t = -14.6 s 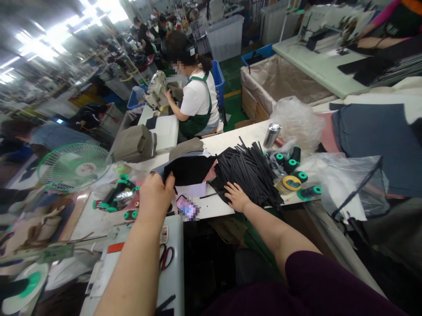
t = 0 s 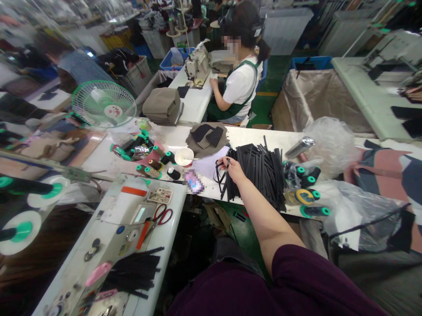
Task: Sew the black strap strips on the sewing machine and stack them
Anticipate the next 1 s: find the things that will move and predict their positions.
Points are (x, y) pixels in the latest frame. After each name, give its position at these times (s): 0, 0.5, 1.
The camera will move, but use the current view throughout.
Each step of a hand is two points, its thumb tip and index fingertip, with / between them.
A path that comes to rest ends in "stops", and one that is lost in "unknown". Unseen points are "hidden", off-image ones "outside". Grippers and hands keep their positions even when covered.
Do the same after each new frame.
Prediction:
small bunch of black strap strips: (220, 172) (230, 168) (190, 254)
right hand: (221, 158)/(218, 159) (238, 154)/(233, 157) (192, 240)/(190, 255)

